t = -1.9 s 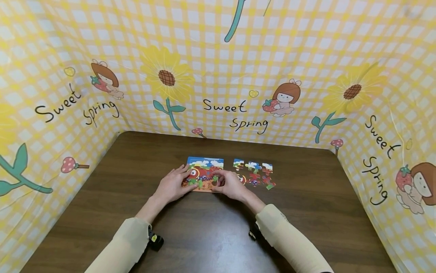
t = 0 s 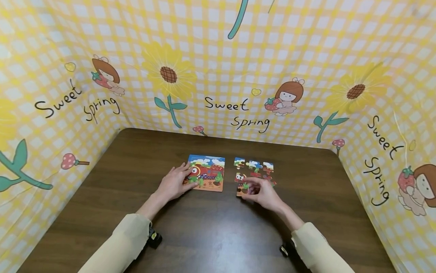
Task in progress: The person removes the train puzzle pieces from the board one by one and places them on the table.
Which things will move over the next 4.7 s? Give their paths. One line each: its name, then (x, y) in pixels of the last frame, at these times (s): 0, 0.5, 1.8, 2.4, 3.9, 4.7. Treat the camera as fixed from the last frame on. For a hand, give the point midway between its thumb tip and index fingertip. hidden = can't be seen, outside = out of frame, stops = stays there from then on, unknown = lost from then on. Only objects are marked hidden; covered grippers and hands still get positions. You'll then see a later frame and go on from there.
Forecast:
orange corner puzzle piece with cactus and rock: (243, 191) (261, 196) (267, 199) stops
right hand: (234, 188) (251, 193) (258, 196) (251, 183) (198, 181) (197, 183)

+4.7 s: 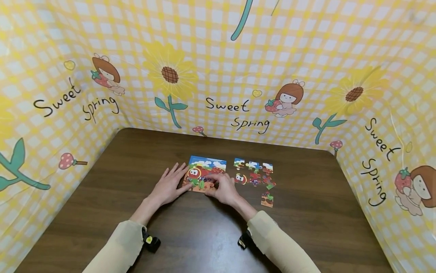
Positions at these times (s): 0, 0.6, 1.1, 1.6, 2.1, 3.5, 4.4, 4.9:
orange edge puzzle piece with green tab: (204, 186) (205, 185) (211, 183) (229, 186) (245, 192) (250, 196) hidden hidden
right hand: (197, 184) (197, 184) (203, 181) (221, 184) (237, 190) (244, 186) (212, 172) (197, 178)

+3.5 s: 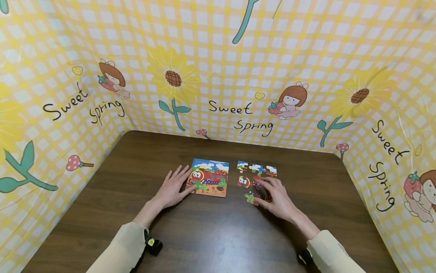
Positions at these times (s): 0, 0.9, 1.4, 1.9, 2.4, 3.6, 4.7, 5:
right hand: (247, 189) (215, 174) (200, 181) (194, 184) (199, 184) (198, 185) (193, 182) (193, 182)

